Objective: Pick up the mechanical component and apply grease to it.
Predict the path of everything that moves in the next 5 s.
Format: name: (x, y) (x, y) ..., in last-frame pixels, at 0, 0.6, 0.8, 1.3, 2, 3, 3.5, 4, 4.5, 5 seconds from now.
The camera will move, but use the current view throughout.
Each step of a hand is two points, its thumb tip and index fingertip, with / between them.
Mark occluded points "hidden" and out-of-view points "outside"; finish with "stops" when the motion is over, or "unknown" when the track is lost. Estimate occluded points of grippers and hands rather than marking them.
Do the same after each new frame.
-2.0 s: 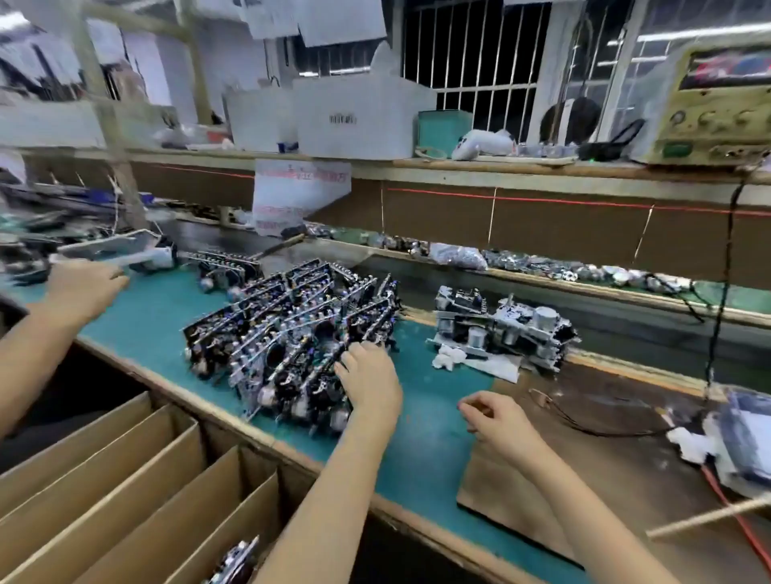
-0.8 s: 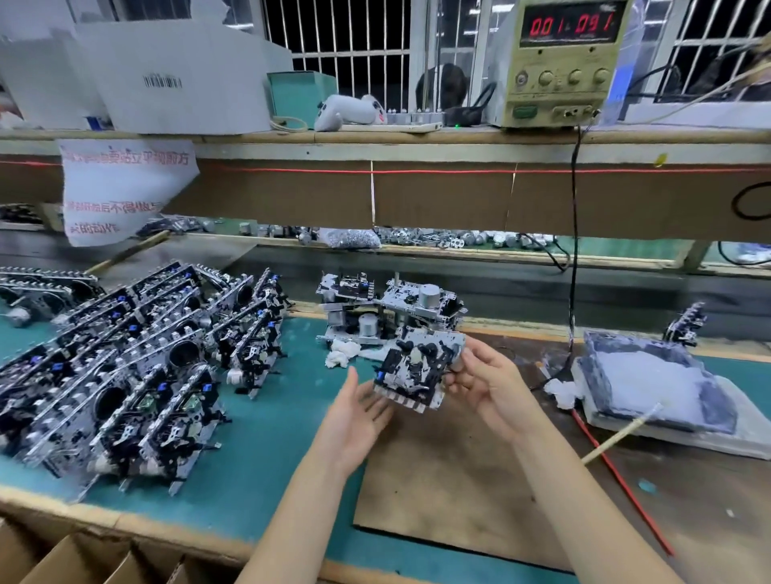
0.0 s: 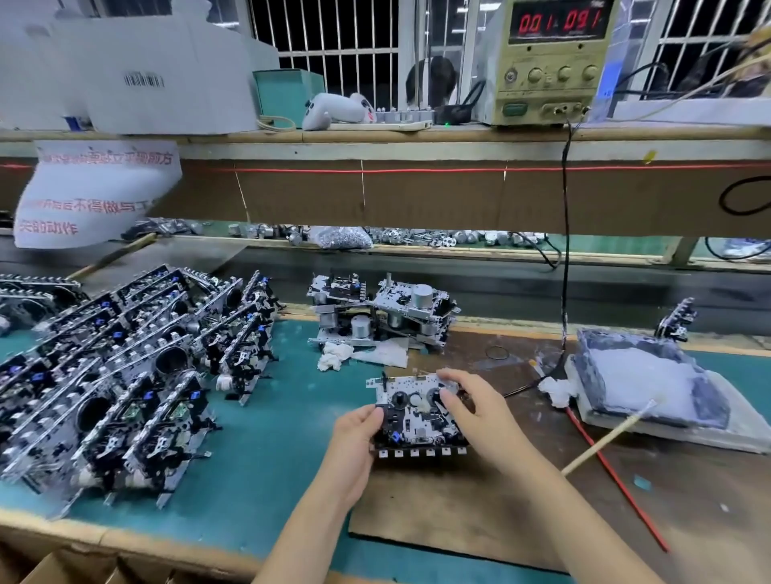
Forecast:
metal cassette mechanism: (417, 414) (418, 426) (416, 425) (415, 425) (416, 424) (394, 389) (402, 391) stops
black power cable with connector: (536, 383) (536, 383) (536, 383) (536, 383) (536, 383) (538, 355) (515, 339) (522, 342) stops
left hand: (386, 411)/(405, 406) (387, 410)/(384, 366) (408, 454)/(387, 369) (409, 463)/(380, 366) (416, 463)/(384, 370) (355, 392)/(376, 385) (364, 391)/(385, 382) stops
right hand: (438, 388)/(429, 367) (445, 396)/(427, 379) (446, 395)/(426, 379) (444, 390)/(426, 375) (431, 391)/(429, 368) (445, 367)/(462, 389) (456, 365)/(481, 394) (457, 366)/(478, 396) stops

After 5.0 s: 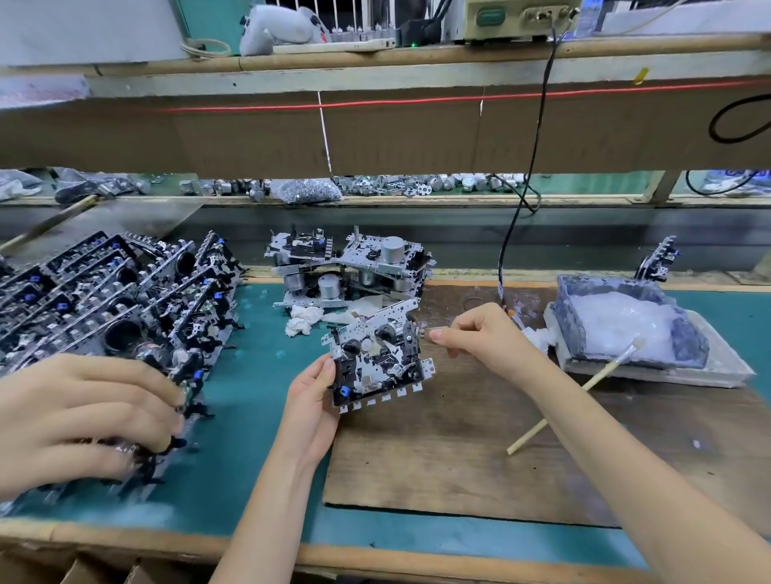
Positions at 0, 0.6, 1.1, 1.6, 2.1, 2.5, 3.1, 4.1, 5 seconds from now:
metal cassette mechanism: (377, 356) (377, 353) (361, 361) (377, 352) (380, 357) (381, 358) (384, 362) (385, 360) (372, 364)
wooden grease brush: (573, 396) (573, 396) (573, 396) (573, 396) (581, 404) (599, 329) (459, 342) (439, 341) (381, 311)
black power cable with connector: (502, 299) (510, 315) (506, 348) (482, 375) (495, 381) (497, 386) (487, 388) (495, 296) (499, 345)
right hand: (426, 329)/(452, 358) (422, 329)/(441, 362) (357, 403)/(344, 292) (410, 306)/(414, 285) (584, 406)/(569, 412) (613, 333)/(601, 332) (447, 330)/(432, 339) (432, 333)/(416, 334) (377, 400)/(364, 305)

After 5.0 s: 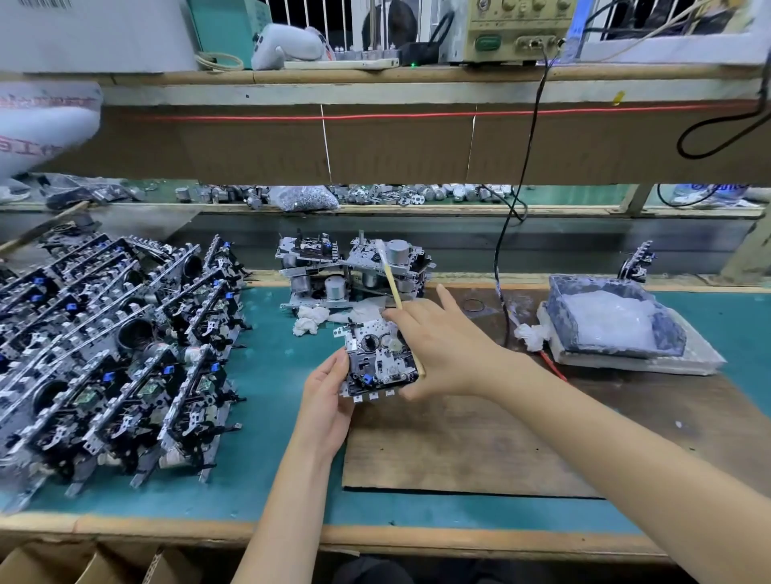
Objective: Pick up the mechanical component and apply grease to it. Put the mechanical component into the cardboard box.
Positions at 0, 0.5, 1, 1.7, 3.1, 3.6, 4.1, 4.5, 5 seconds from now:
metal cassette mechanism: (385, 356) (384, 352) (384, 352) (386, 351) (382, 339) hidden hidden hidden hidden
wooden grease brush: (399, 303) (462, 344) (457, 365) (462, 344) (582, 391) stops
black power cable with connector: (506, 334) (499, 294) (504, 309) (501, 297) (491, 343) hidden hidden hidden hidden
right hand: (391, 389)/(376, 301) (434, 332)/(415, 324) (444, 366)/(435, 366) (444, 336)/(431, 334) (362, 364)/(356, 374) unknown

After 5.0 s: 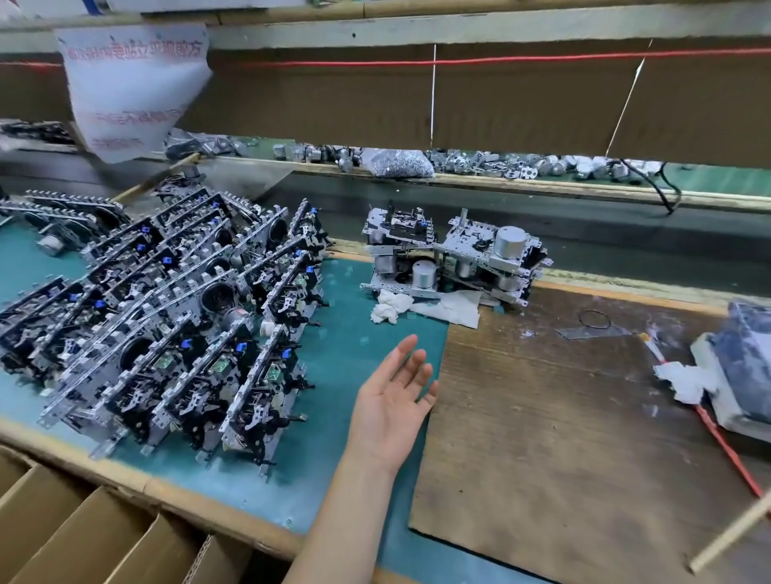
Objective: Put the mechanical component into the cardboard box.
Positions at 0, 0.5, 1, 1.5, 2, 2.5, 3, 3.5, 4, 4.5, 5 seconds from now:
metal cassette mechanism: hidden hidden (479, 369) (484, 374) (465, 367) (389, 329) outside outside outside outside outside
black power cable with connector: hidden hidden (635, 342) (632, 336) (644, 313) (655, 393) hidden hidden hidden hidden hidden

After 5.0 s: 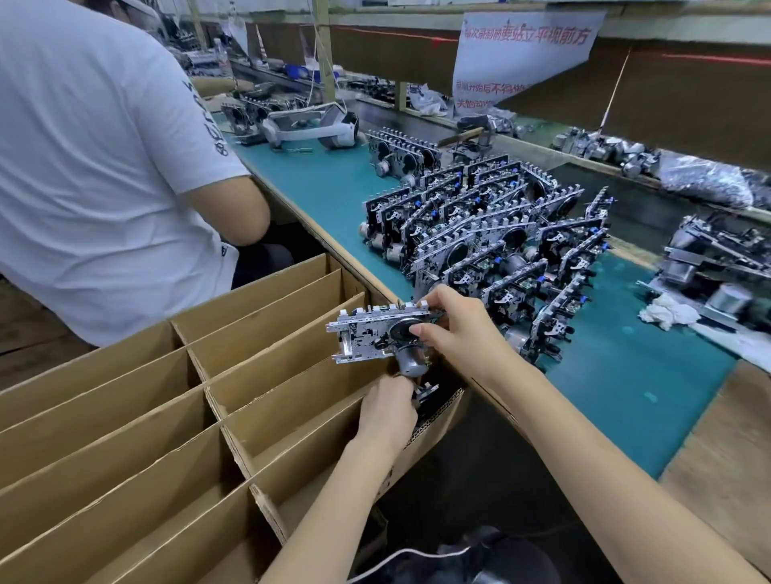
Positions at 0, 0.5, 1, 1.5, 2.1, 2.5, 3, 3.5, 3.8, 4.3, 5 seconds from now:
metal cassette mechanism: (385, 335) (360, 360) (318, 431) (328, 463) (324, 472) (322, 469) (321, 471) (335, 476) (345, 477) (345, 472) (359, 460)
metal cassette mechanism: (422, 401) (395, 435) (395, 435) (395, 435) (392, 430) (390, 427) (389, 425) (388, 422) (389, 423) (393, 420) (401, 420)
left hand: (407, 395)/(412, 388) (305, 421)/(323, 426) (309, 383)/(316, 403) (330, 418)/(328, 421) (307, 445)/(320, 432) (327, 435)/(324, 424) (324, 448)/(325, 426) (329, 465)/(331, 431) (327, 450)/(332, 438) (363, 414)/(357, 413) (387, 396)/(376, 397)
right hand: (410, 323)/(419, 310) (391, 346)/(405, 334) (356, 393)/(363, 379) (363, 421)/(361, 406) (355, 429)/(349, 410) (351, 428)/(343, 408) (398, 410)/(378, 401) (400, 403)/(380, 391) (397, 400)/(384, 395) (396, 402)/(382, 386) (398, 393)/(392, 380)

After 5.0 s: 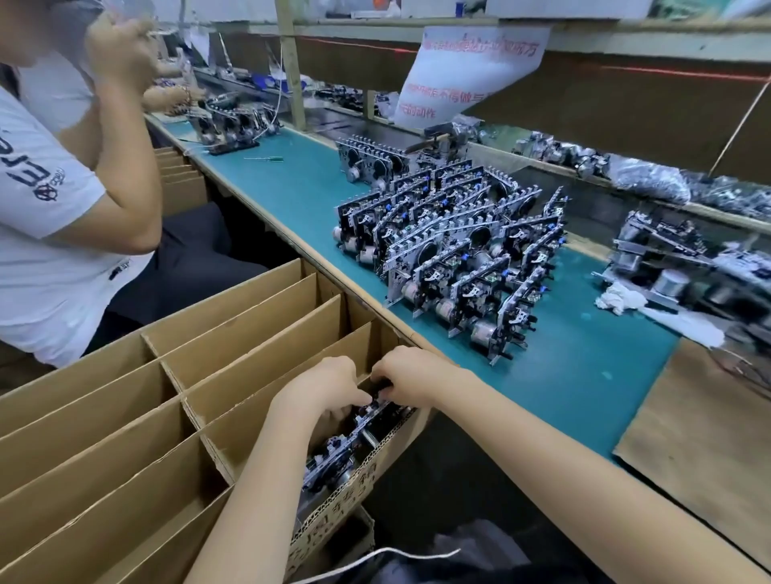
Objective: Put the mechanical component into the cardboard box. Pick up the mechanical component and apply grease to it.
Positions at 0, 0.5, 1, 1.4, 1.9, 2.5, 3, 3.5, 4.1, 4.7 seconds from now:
metal cassette mechanism: (341, 455) (346, 452) (369, 429) (387, 410) hidden hidden hidden hidden hidden hidden
metal cassette mechanism: (507, 319) (507, 319) (507, 319) (523, 318) (666, 296) (699, 326) (675, 334) (670, 335) (664, 335) (676, 337)
metal cassette mechanism: (381, 415) (383, 412) (401, 388) stops
black power cable with connector: (747, 367) (747, 367) (747, 367) (747, 367) (747, 367) (747, 367) outside outside outside outside
left hand: (366, 393)/(356, 395) (373, 390)/(360, 393) (455, 298)/(446, 318) (541, 302)/(526, 292) (635, 275)/(633, 285) (636, 317)/(665, 322) (610, 330)/(652, 331) (607, 327)/(648, 332) (606, 327)/(629, 326) (615, 326)/(634, 327)
right hand: (376, 389)/(370, 377) (374, 378)/(372, 370) (497, 285)/(489, 295) (633, 284)/(623, 297) (698, 304)/(668, 304) (759, 300)/(751, 309) (711, 364)/(729, 381) (751, 336)/(758, 379) (751, 334)/(769, 379) (750, 340)/(765, 390)

